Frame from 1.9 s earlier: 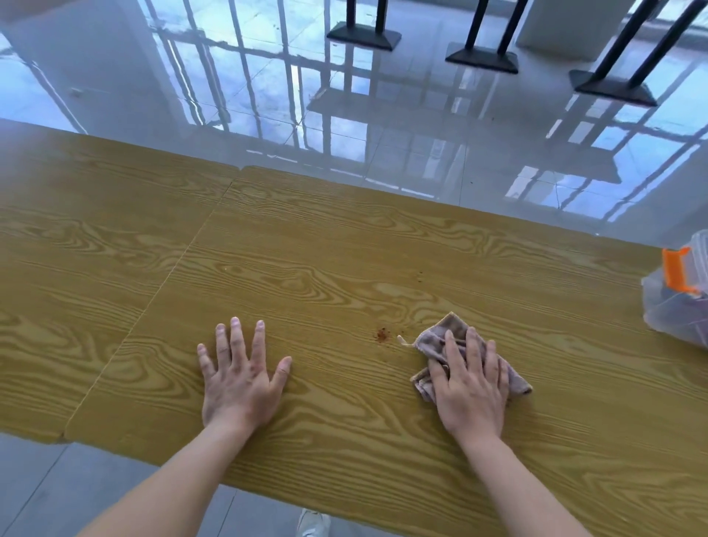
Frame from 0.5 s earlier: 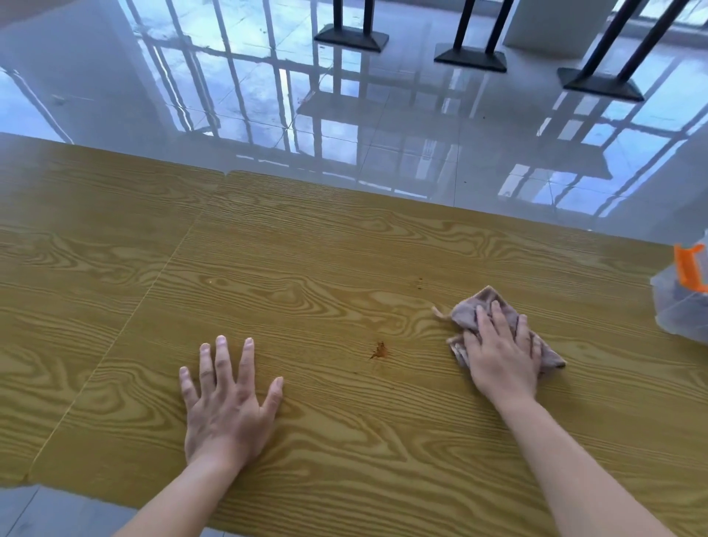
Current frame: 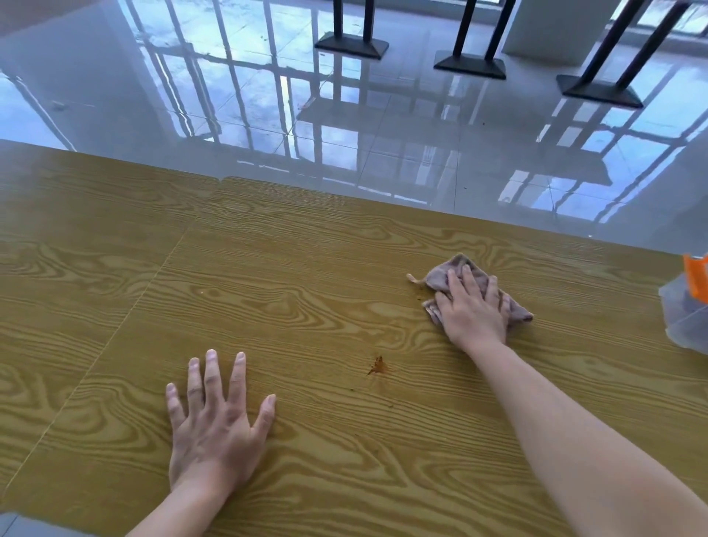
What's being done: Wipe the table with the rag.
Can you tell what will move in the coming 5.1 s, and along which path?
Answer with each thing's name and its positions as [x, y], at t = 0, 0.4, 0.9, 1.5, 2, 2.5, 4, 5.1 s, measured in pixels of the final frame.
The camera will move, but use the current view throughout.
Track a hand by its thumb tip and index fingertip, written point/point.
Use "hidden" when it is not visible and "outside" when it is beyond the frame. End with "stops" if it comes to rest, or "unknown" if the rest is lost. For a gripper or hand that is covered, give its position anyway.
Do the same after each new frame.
gray-mauve cloth rag: [470, 296] [452, 334] [427, 334] [348, 328] [306, 319] [377, 390] [426, 417] [399, 469]
left hand: [270, 395]/[236, 354] [269, 397]/[235, 359] [268, 397]/[235, 360] [270, 400]/[237, 361] [251, 401]/[221, 364] [257, 399]/[225, 365] [256, 396]/[222, 360] [220, 493]/[228, 450]
right hand: [440, 291]/[452, 269] [450, 341]/[439, 316] [413, 344]/[409, 312] [339, 345]/[328, 313] [295, 338]/[279, 314] [350, 417]/[346, 376] [404, 467]/[402, 425] [373, 516]/[379, 466]

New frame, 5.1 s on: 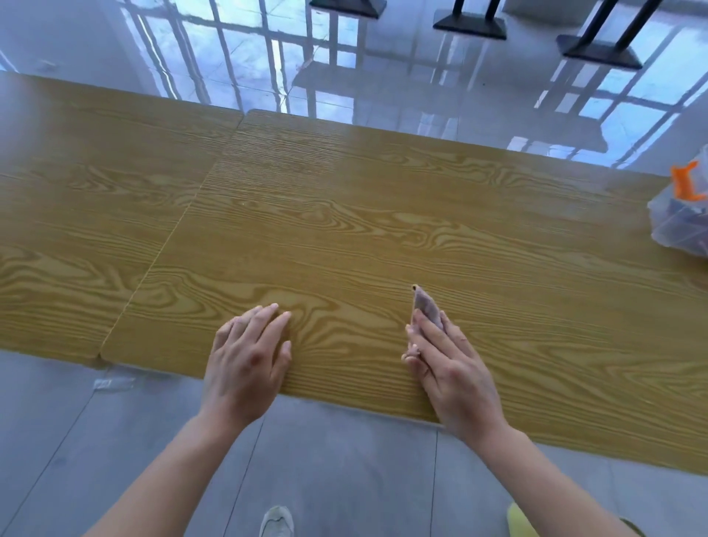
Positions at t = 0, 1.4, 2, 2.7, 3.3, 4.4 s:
gray-mauve cloth rag: [429, 323] [320, 277] [363, 232] [318, 154] [303, 155] [536, 256]
left hand: [284, 343]/[283, 319] [231, 299]/[220, 265] [224, 282]/[222, 258] [227, 280]/[214, 255] [223, 277]/[206, 250] [230, 293]/[226, 262]
right hand: [410, 354]/[411, 327] [307, 314]/[305, 289] [343, 262]/[347, 245] [297, 170]/[307, 158] [292, 175]/[294, 164] [505, 269]/[519, 265]

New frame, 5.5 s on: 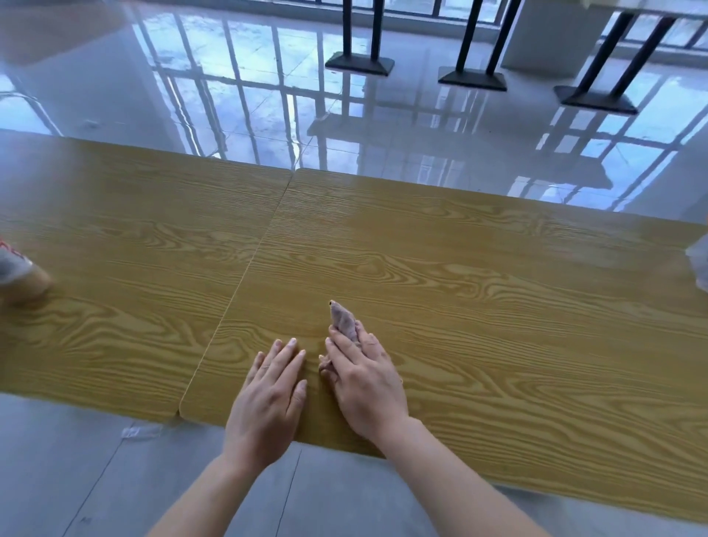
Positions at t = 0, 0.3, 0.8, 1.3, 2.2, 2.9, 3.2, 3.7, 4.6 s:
gray-mauve cloth rag: [344, 334] [361, 322] [317, 464] [373, 414] [570, 395] [439, 364] [403, 344] [327, 319] [299, 288]
left hand: [301, 379]/[300, 351] [272, 466]/[291, 463] [320, 448]/[348, 448] [340, 454]/[368, 456] [543, 374]/[551, 413] [438, 411]/[444, 345] [392, 348]/[372, 346] [310, 321]/[306, 314] [301, 318]/[285, 288]
right hand: [326, 366]/[331, 343] [351, 349]/[352, 328] [320, 498]/[311, 487] [368, 435]/[360, 420] [546, 422]/[552, 372] [429, 382]/[432, 331] [401, 351]/[390, 308] [345, 324]/[335, 310] [324, 298]/[300, 266]

